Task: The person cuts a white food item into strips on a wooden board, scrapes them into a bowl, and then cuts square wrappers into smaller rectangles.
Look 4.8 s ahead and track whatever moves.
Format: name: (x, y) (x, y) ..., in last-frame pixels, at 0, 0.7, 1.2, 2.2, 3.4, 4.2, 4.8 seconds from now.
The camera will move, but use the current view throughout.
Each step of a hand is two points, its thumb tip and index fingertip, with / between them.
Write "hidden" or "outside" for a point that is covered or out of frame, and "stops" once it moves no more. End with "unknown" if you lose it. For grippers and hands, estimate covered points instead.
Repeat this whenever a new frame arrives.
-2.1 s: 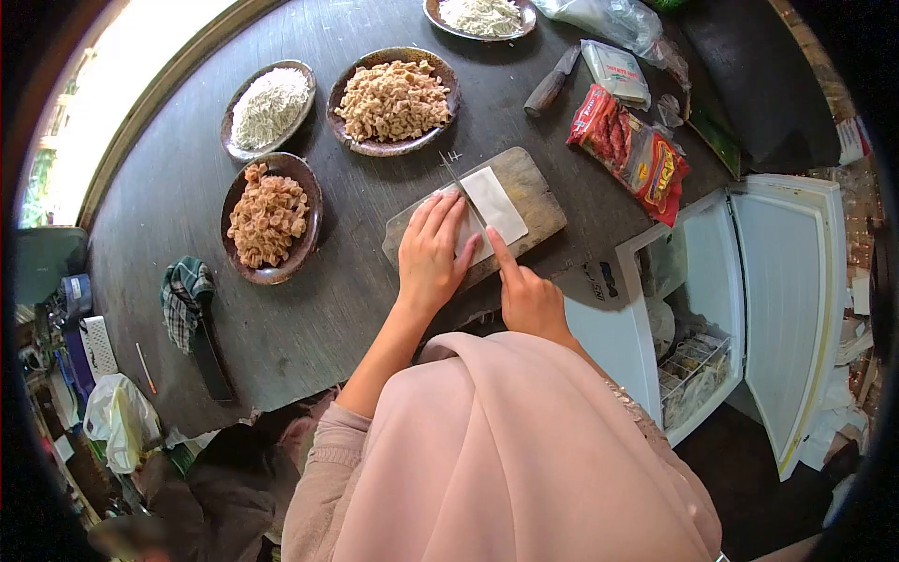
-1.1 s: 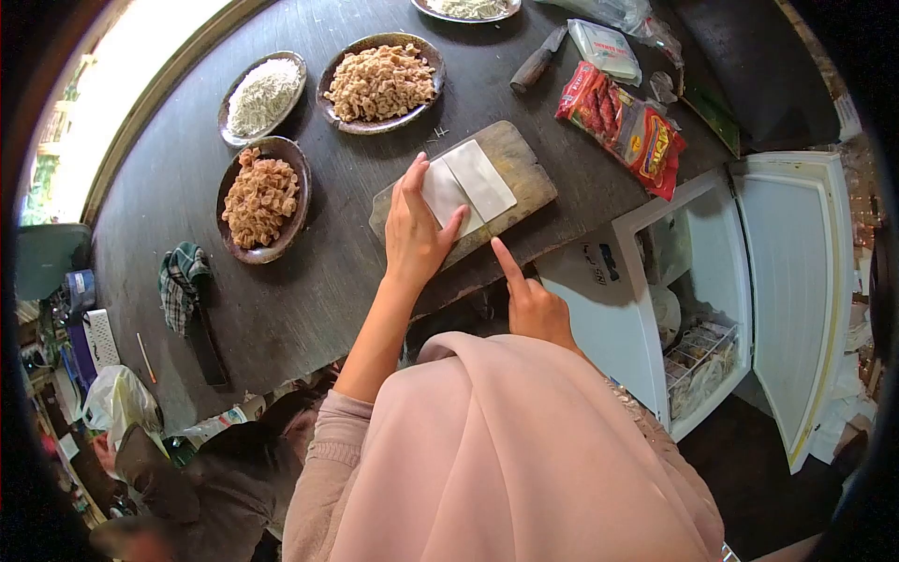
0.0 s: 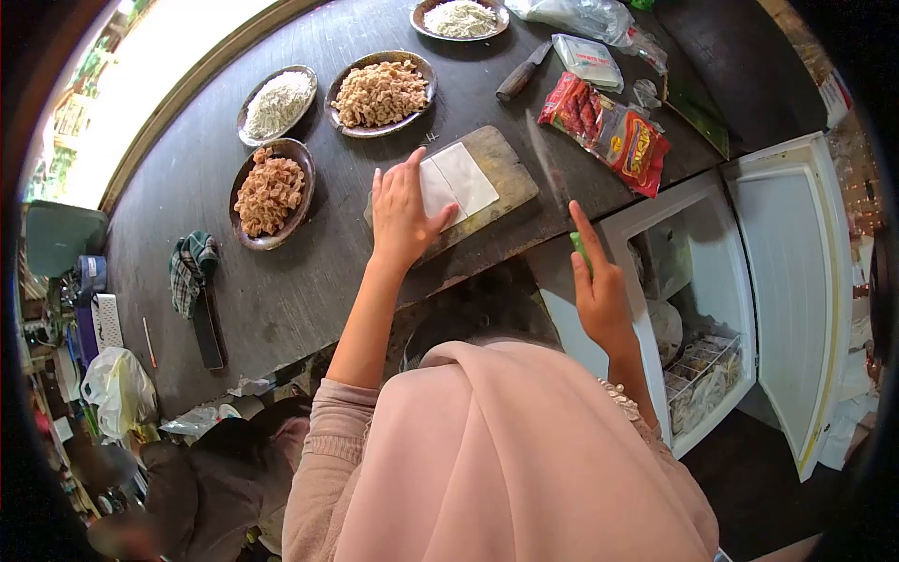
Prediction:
green-handled kitchen knife: (559, 190) (596, 151) (550, 140) (511, 172) (456, 207) (467, 218) (448, 202)
white wrapper piece: (435, 190) (438, 199) (417, 216) (445, 195) (450, 183) stops
left hand: (452, 206)/(418, 151) (449, 205)/(434, 173) (391, 220)/(377, 198) (421, 226)/(387, 204) (440, 224)/(438, 212) stops
right hand: (575, 257)/(578, 203) (614, 211)/(612, 161) (583, 185)/(566, 137) (552, 215)/(532, 170) (506, 260)/(477, 213) (515, 276)/(485, 228) (497, 249)/(466, 206)

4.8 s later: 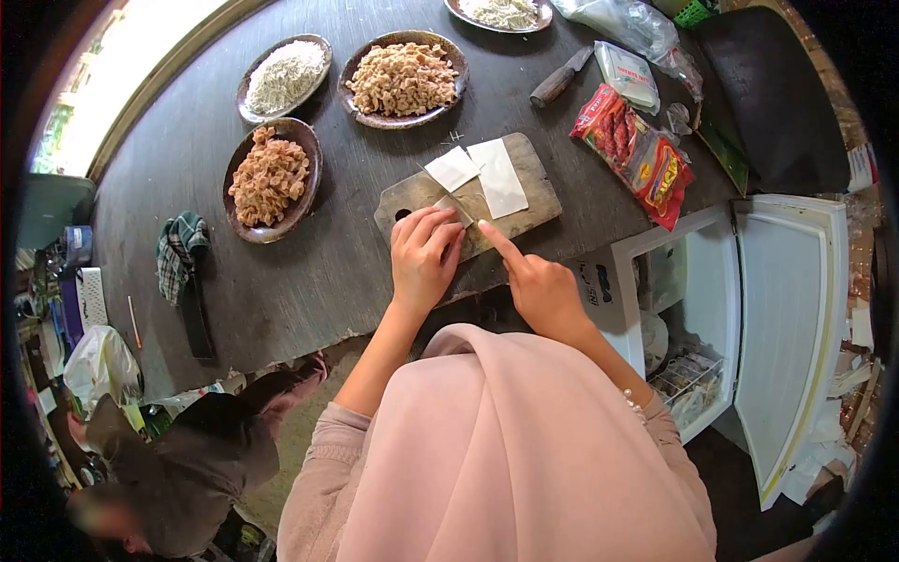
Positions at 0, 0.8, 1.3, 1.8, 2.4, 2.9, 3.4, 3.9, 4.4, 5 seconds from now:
green-handled kitchen knife: (469, 215) (554, 202) (565, 172) (570, 163) (567, 172) (563, 194) (541, 203) (530, 203) (507, 183) (533, 215)
white wrapper piece: (452, 169) (452, 192) (435, 204) stops
white wrapper piece: (454, 211) (436, 230) stops
white wrapper piece: (497, 177) (497, 177) (501, 172) (518, 187) (518, 184) (508, 186) (505, 187) (519, 176) stops
left hand: (458, 236)/(456, 228) (445, 203)/(438, 201) (522, 188)/(499, 142) (517, 214)/(490, 171) (514, 208)/(491, 170) (497, 209)/(483, 172) (489, 220)/(484, 176) (501, 217)/(513, 197) stops
right hand: (513, 270)/(489, 224) (572, 248)/(570, 198) (593, 225)/(585, 178) (603, 210)/(590, 165) (592, 221)/(584, 176) (581, 243)/(578, 197) (571, 253)/(567, 207) (563, 255)/(551, 211) (546, 241)/(533, 197) (564, 270)/(556, 225)

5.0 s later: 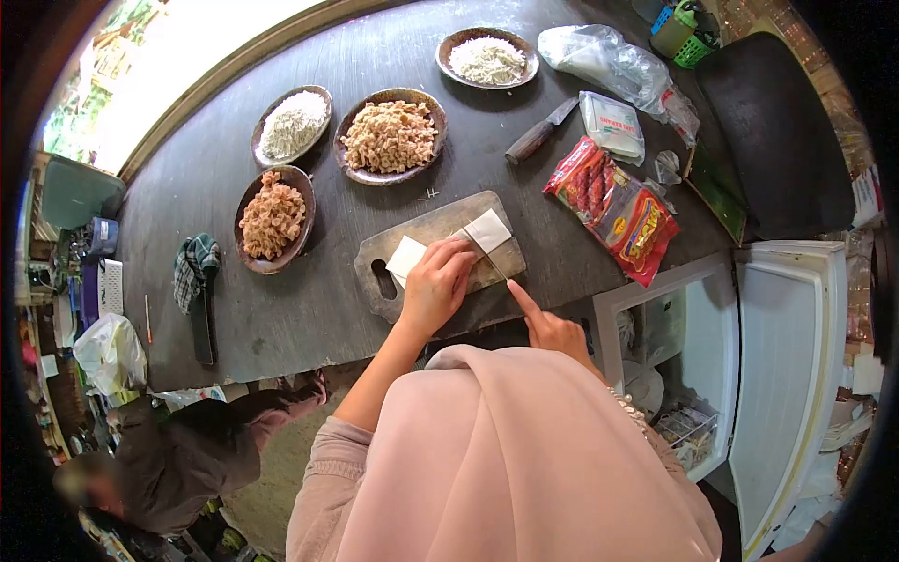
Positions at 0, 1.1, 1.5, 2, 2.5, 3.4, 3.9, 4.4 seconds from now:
green-handled kitchen knife: (496, 270) (544, 239) (525, 231) (541, 209) (516, 252) (480, 256) (468, 257) (487, 266)
white wrapper piece: (462, 242) (448, 242) (443, 278) (470, 235) (458, 248) stops
left hand: (467, 271)/(473, 257) (444, 239)/(431, 229) (434, 270)/(417, 250) (485, 224)/(467, 193) (451, 260)/(427, 231) (461, 271)/(455, 254) stops
right hand: (525, 323)/(514, 281) (576, 282)/(561, 242) (565, 271)/(546, 232) (580, 253)/(559, 218) (551, 283)/(529, 247) (522, 300)/(500, 264) (519, 303)/(486, 266) (528, 311)/(507, 276)

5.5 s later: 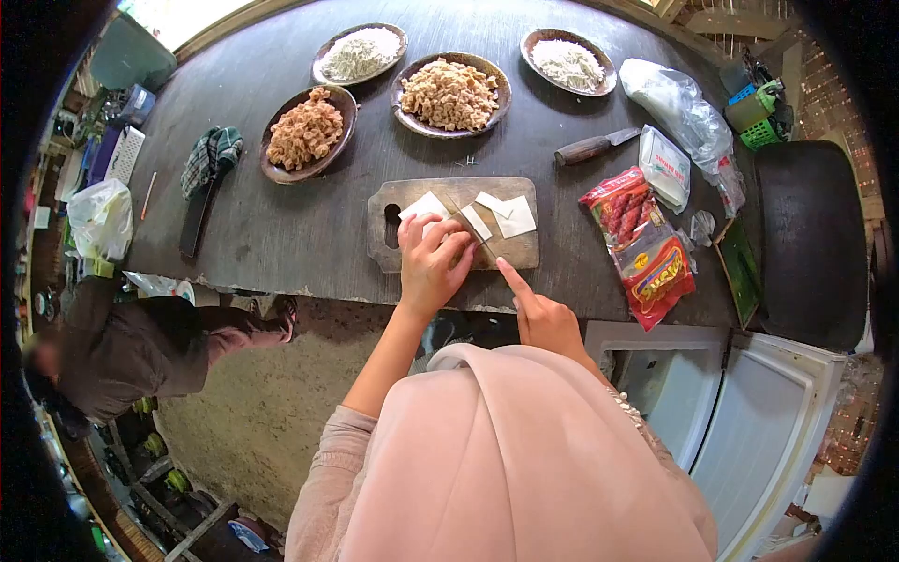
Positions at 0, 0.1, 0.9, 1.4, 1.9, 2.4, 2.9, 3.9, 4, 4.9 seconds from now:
green-handled kitchen knife: (485, 246) (483, 243) (532, 255) (563, 236) (577, 227) (560, 241) (540, 235) (528, 219) (529, 226) (512, 231)
white wrapper piece: (465, 229) (465, 228) (470, 233) (467, 205) (463, 202) stops
left hand: (468, 249)/(467, 240) (468, 249)/(467, 240) (471, 249)/(466, 221) (483, 220)/(465, 168) (509, 212)/(502, 174) (483, 218)/(486, 203) (507, 236)/(509, 223) (507, 235)/(507, 224) (506, 235)/(505, 226) (501, 234)/(499, 228)
right hand: (513, 304)/(504, 259) (510, 302)/(500, 255) (550, 314)/(548, 266) (576, 292)/(580, 244) (592, 285)/(597, 238) (578, 293)/(577, 247) (557, 295)/(558, 247) (545, 278)/(546, 231) (548, 286)/(546, 239) (535, 295)/(529, 242)

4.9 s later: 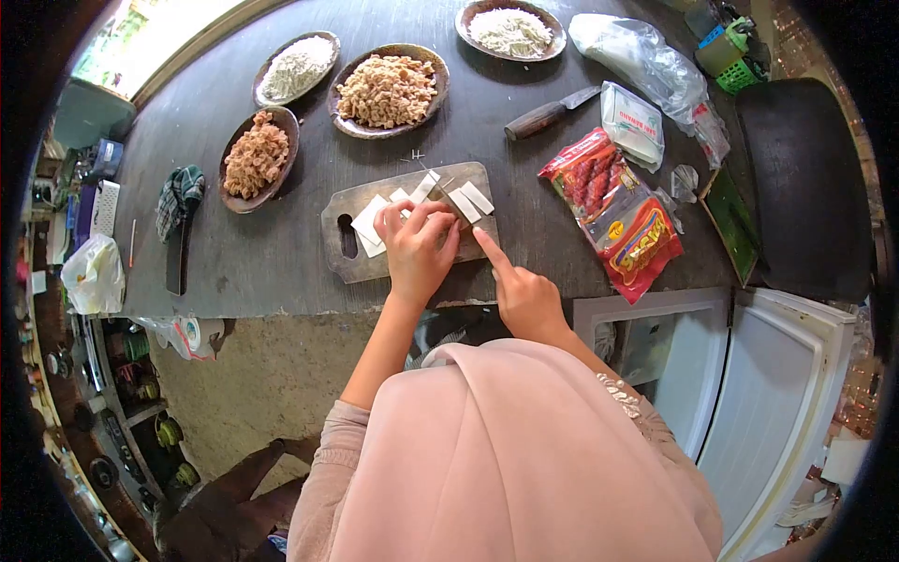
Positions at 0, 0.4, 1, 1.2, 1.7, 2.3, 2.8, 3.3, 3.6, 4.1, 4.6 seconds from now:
green-handled kitchen knife: (465, 221) (497, 232) (447, 241) (428, 241) (427, 240) (469, 210) (475, 236) (470, 252) (436, 269) (437, 251) (427, 253)
white wrapper piece: (369, 216) (376, 220) (364, 219) (337, 232) (327, 237) (412, 213) (420, 220) (423, 220) (411, 228) stops
white wrapper piece: (372, 244) (372, 244) (372, 244) (372, 244) (372, 244) (372, 244) (370, 217) (358, 188) stops
white wrapper piece: (399, 197) (399, 197) (399, 197) (404, 206) (432, 183) stops
left hand: (454, 226)/(451, 220) (394, 229)/(364, 203) (360, 224)/(347, 213) (335, 236)/(323, 228) (322, 235)/(310, 225) (405, 230)/(402, 205) (372, 241)/(360, 205) (417, 250)/(411, 204) (413, 251)/(407, 199) (403, 241)/(394, 199) (395, 246)/(397, 225)
right hand: (501, 282)/(483, 230) (518, 294)/(514, 246) (485, 296)/(470, 250) (470, 294)/(448, 249) (460, 285)/(443, 237) (463, 271)/(479, 231) (464, 292)/(484, 260) (465, 308)/(478, 277) (450, 324)/(459, 290) (445, 308)/(451, 262) (433, 317)/(433, 266)

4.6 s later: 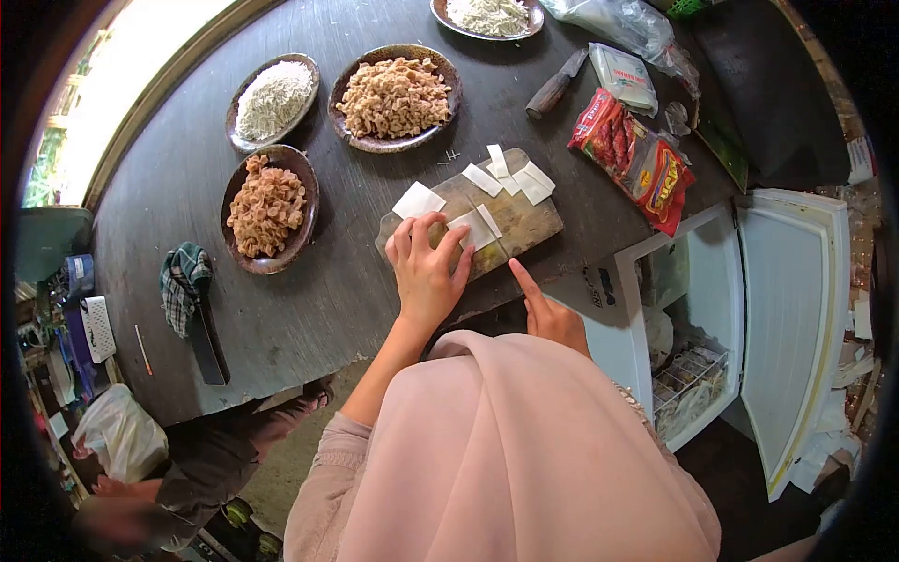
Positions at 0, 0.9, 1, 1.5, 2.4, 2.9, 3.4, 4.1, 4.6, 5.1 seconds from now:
green-handled kitchen knife: (501, 249) (488, 256) (486, 255) (496, 236) (517, 262) (523, 252) (525, 248) (498, 245) (502, 227) (482, 237)
white wrapper piece: (471, 232) (464, 236) (462, 236) (480, 232) (482, 230) (486, 230) (478, 226) (440, 219) (470, 227) (463, 230)
left hand: (466, 251)/(466, 231) (464, 252)/(459, 234) (464, 251)/(459, 234) (451, 243)/(437, 220) (485, 243)/(472, 219) (484, 241)/(475, 221) (475, 221)/(453, 192) (444, 210)/(410, 178) (455, 237)/(444, 217) (459, 243)/(453, 231)
right hand: (524, 306)/(516, 259) (510, 313)/(504, 267) (508, 312)/(502, 266) (508, 288)/(505, 243) (536, 306)/(533, 265) (549, 299)/(536, 259) (552, 287)/(535, 247) (550, 291)/(523, 253) (540, 284)/(524, 237) (514, 292)/(503, 243)

